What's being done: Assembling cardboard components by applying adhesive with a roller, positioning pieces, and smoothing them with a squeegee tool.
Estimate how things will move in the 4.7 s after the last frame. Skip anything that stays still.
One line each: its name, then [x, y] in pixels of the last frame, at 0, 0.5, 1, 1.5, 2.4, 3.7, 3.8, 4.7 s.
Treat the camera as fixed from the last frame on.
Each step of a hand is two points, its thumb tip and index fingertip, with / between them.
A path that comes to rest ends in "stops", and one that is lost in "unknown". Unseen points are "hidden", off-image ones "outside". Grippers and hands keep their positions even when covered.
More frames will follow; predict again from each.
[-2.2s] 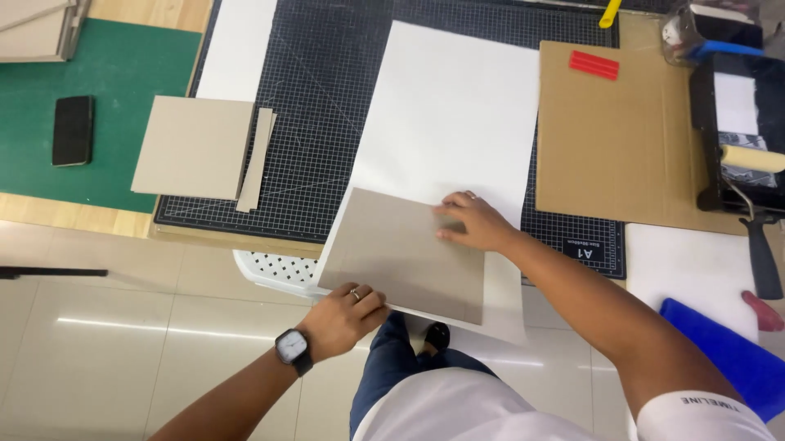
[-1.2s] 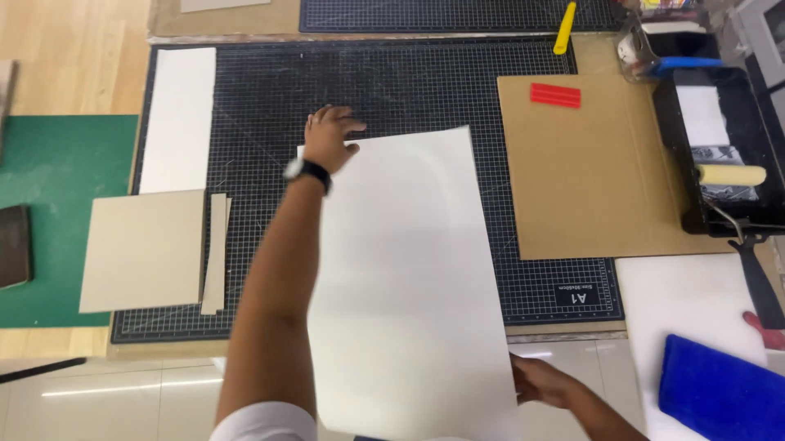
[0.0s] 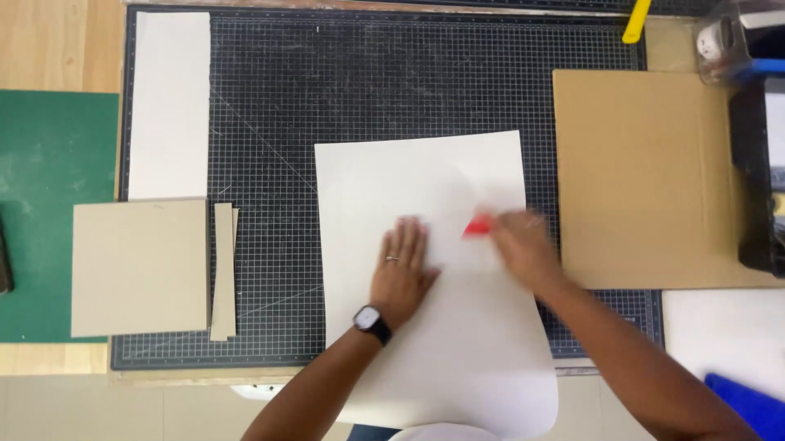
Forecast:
red squeegee: [486, 227] [458, 144] [474, 251] [414, 269] [326, 295] [400, 142] [410, 186] [476, 278]
left hand: [438, 271]/[426, 229] [439, 277]/[420, 232] [441, 277]/[419, 235] [420, 320]/[403, 282] [373, 355]/[367, 314] [405, 331]/[400, 301] [416, 322]/[411, 292] [431, 325]/[435, 290]
right hand: [489, 231]/[487, 224] [464, 144]/[453, 120] [476, 242]/[462, 221] [424, 259]/[408, 240] [353, 288]/[338, 271] [414, 149]/[407, 127] [427, 192]/[422, 172] [486, 280]/[473, 264]

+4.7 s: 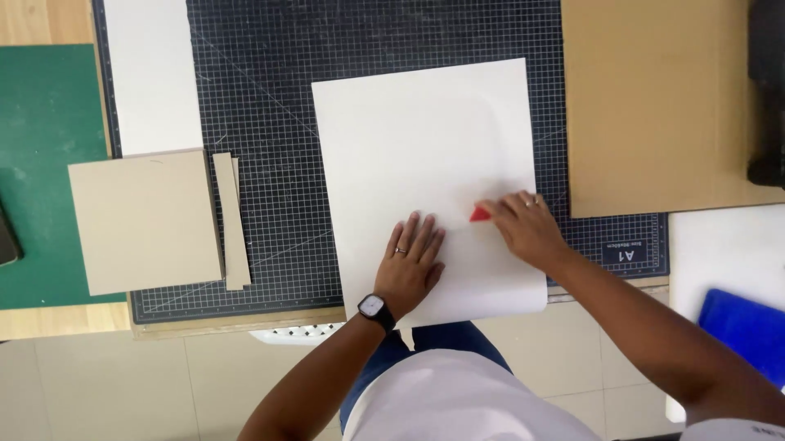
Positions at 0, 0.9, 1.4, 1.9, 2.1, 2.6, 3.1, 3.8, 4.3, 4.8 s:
red squeegee: [486, 213] [512, 212] [497, 89] [515, 221] [490, 210] [462, 79] [429, 91] [346, 98] [441, 93] [446, 103]
left hand: [442, 265]/[444, 231] [488, 174]/[480, 134] [485, 174]/[480, 133] [484, 175]/[478, 135] [450, 189]/[432, 148] [437, 202]/[420, 161] [412, 199]/[382, 158] [408, 200]/[379, 158] [432, 171]/[412, 135] [383, 243]/[373, 208]
right hand: [494, 218]/[481, 203] [507, 219]/[519, 224] [490, 97]/[502, 97] [512, 227]/[525, 229] [491, 217]/[498, 211] [467, 86]/[462, 69] [436, 100]/[420, 76] [355, 108]/[337, 82] [439, 101]/[455, 64] [443, 119]/[458, 85]

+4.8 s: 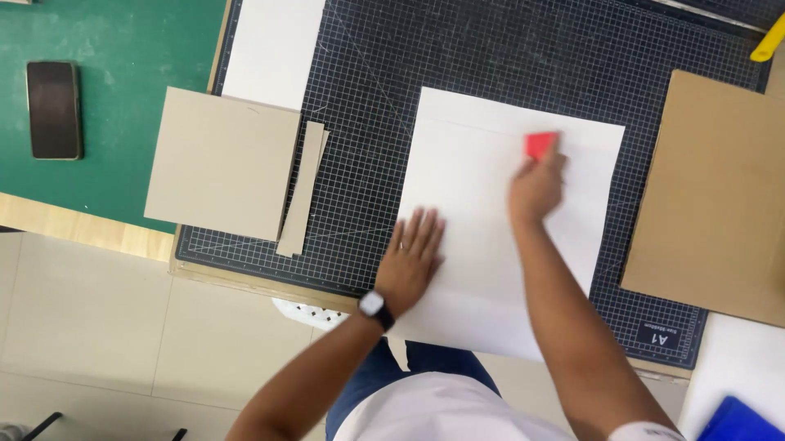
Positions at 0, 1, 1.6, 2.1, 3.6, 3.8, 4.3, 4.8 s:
red squeegee: [540, 147] [541, 237] [569, 262] [411, 248] [477, 246] [462, 210] [426, 249] [551, 228]
left hand: [444, 257]/[446, 222] [414, 298]/[417, 260] [414, 300]/[416, 262] [414, 301]/[412, 266] [453, 308]/[461, 273] [454, 308]/[462, 273] [453, 310]/[456, 277] [497, 320]/[512, 285]
right hand: [530, 160]/[559, 134] [534, 248]/[558, 232] [558, 273]/[588, 256] [415, 258]/[411, 234] [483, 255]/[478, 236] [467, 220]/[466, 198] [435, 251]/[421, 235] [550, 236]/[563, 213]

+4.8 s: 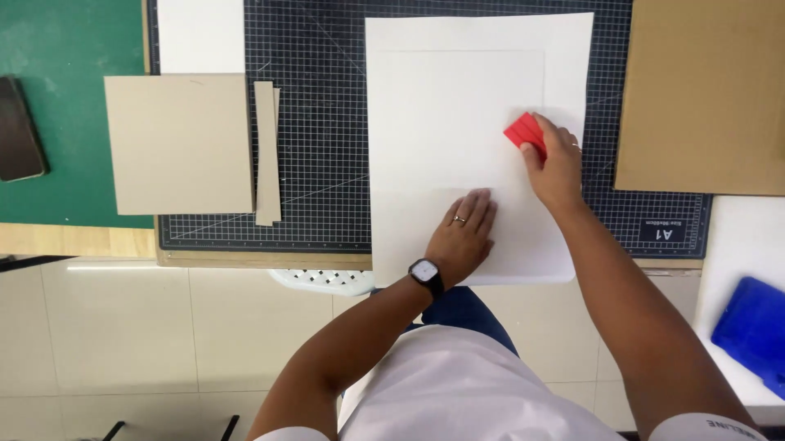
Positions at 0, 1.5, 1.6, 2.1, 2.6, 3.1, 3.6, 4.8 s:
red squeegee: [526, 135] [401, 114] [397, 167] [388, 140] [377, 165] [379, 68] [367, 76] [404, 124]
left hand: [489, 242]/[496, 204] [437, 237]/[427, 195] [438, 236]/[427, 196] [436, 236]/[427, 196] [435, 234]/[427, 194] [468, 150]/[446, 112] [471, 137]/[448, 98] [449, 204]/[428, 168]
right hand: [526, 144]/[535, 116] [413, 123]/[402, 105] [410, 175]/[398, 160] [400, 139]/[388, 134] [389, 159]/[375, 158] [384, 66]/[368, 63] [366, 66]/[358, 70] [418, 127]/[402, 114]

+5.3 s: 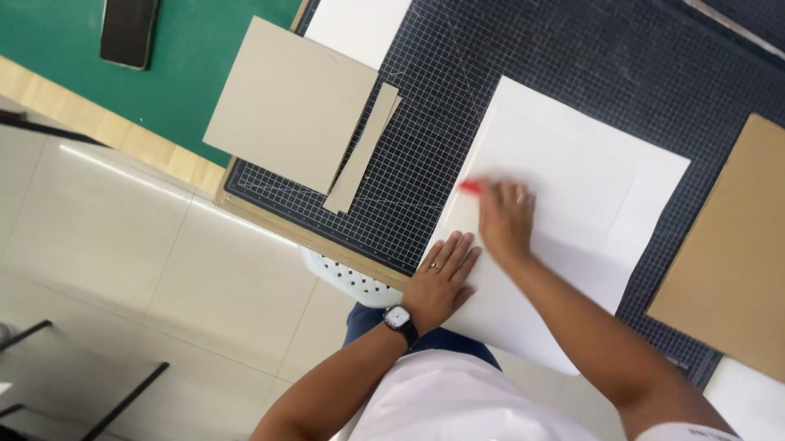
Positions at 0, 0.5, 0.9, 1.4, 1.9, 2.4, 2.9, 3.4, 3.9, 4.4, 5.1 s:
red squeegee: [473, 187] [458, 227] [472, 235] [511, 154] [549, 192] [603, 179] [623, 171] [629, 160] [581, 277] [679, 356] [664, 376]
left hand: [474, 290]/[480, 250] [460, 294]/[470, 260] [457, 294]/[471, 261] [456, 292]/[470, 261] [463, 287]/[474, 258] [487, 274]/[504, 246] [492, 271]/[505, 243] [499, 268]/[512, 240] [503, 261]/[510, 240] [555, 150]/[567, 99] [475, 206]/[472, 175]
right hand: [481, 197]/[480, 184] [465, 237]/[464, 223] [477, 244]/[477, 232] [516, 164]/[518, 160] [555, 202]/[559, 195] [605, 192]/[613, 180] [624, 185]/[635, 170] [636, 173]/[640, 162] [594, 292]/[588, 276] [687, 355]/[719, 358] [614, 239]/[628, 241]

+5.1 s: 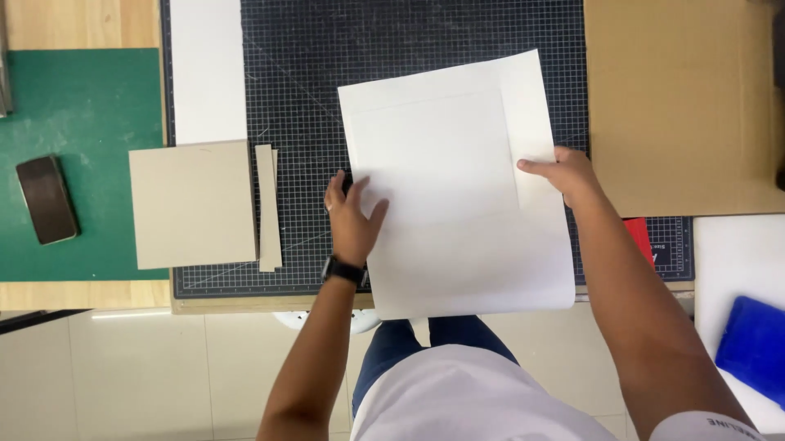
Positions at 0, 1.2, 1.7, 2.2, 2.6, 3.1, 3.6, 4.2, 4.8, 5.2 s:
large white paper sheet: [456, 196] [465, 206] [378, 145] [496, 181] [469, 182] [465, 187] [475, 201] [467, 207] stops
grey cardboard panel: hidden hidden [178, 64] [366, 188] [362, 186] [361, 186] [374, 195] [365, 189] stops
narrow cardboard strip: [266, 207] [266, 207] [266, 207] [266, 207] [266, 207] [266, 207] [274, 200] [236, 197] [519, 166] [723, 136]
narrow cardboard strip: [275, 208] [275, 208] [275, 208] [275, 208] [275, 208] [275, 208] [282, 202] [243, 201] [508, 170] [685, 125]
left hand: [383, 201]/[367, 177] [355, 143]/[342, 65] [387, 128]/[378, 99] [409, 316]/[411, 290] [382, 257]/[385, 239] [283, 253]/[258, 234] [291, 233]/[268, 223] [249, 231]/[232, 221] [523, 213]/[509, 197] [705, 155]/[666, 134]
right hand: [527, 164]/[546, 158] [269, 70]/[322, 6] [241, 133]/[201, 31] [443, 229]/[438, 188] [428, 199]/[424, 171] [393, 239]/[386, 209] [395, 257]/[386, 228] [384, 253]/[378, 225] [524, 218]/[531, 201] [719, 157]/[731, 147]

